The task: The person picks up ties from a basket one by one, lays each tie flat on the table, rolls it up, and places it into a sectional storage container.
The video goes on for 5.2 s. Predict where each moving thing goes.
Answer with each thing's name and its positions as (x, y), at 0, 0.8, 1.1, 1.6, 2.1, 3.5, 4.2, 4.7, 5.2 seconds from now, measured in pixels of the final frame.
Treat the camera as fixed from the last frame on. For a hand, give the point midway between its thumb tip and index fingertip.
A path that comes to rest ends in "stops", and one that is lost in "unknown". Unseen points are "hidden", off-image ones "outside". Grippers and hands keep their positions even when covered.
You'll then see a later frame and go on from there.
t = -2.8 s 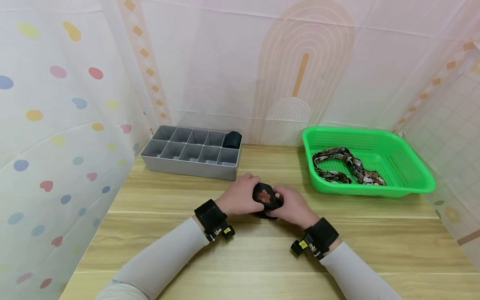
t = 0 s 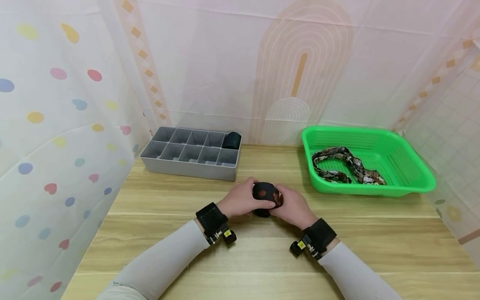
dark tie with orange floral pattern: (266, 197) (262, 185) (264, 187) (265, 187) (266, 188) (229, 154) (233, 156) (233, 157) (225, 156)
left hand: (256, 193) (249, 182) (253, 186) (254, 186) (256, 184) (212, 144) (219, 153) (219, 157) unknown
right hand: (259, 203) (259, 189) (261, 184) (260, 187) (259, 188) (261, 187) (258, 190) (258, 190) unknown

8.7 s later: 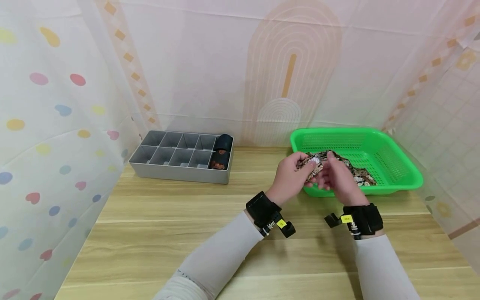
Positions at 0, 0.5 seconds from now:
right hand: (311, 160) (334, 144)

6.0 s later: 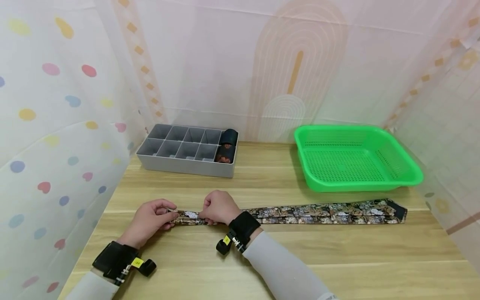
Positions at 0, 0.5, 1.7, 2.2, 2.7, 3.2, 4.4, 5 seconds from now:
multicolored patterned tie: (289, 215) (293, 215) (300, 214) (300, 213) (300, 213) (303, 214) (304, 214) (307, 213)
left hand: (169, 210) (175, 206) (196, 218) (196, 214) (199, 211) (204, 206) (212, 213) (216, 212)
right hand: (193, 215) (195, 215) (214, 210) (214, 208) (212, 208) (215, 207) (222, 213) (225, 211)

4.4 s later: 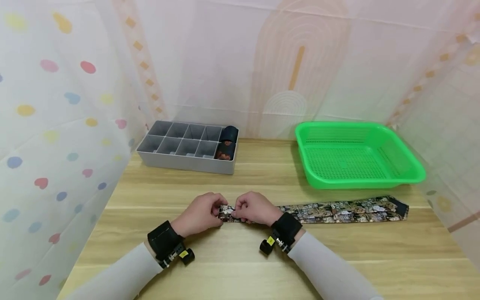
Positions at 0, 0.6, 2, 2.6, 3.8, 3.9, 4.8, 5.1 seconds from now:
multicolored patterned tie: (307, 213) (310, 213) (311, 213) (311, 212) (324, 210) (323, 210) (317, 209) (312, 209)
left hand: (214, 214) (218, 213) (227, 216) (226, 212) (241, 215) (240, 214) (240, 208) (244, 208)
right hand: (224, 215) (227, 212) (237, 212) (238, 211) (250, 208) stops

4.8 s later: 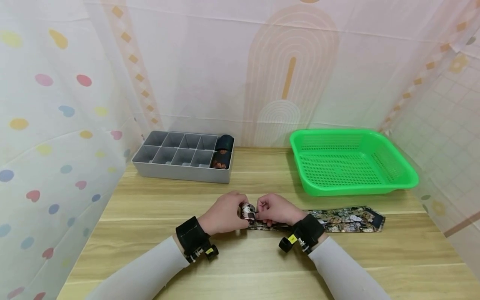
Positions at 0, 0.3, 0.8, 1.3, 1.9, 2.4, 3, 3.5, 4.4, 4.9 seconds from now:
multicolored patterned tie: (313, 216) (308, 216) (310, 215) (292, 225) (286, 225) (249, 215) stops

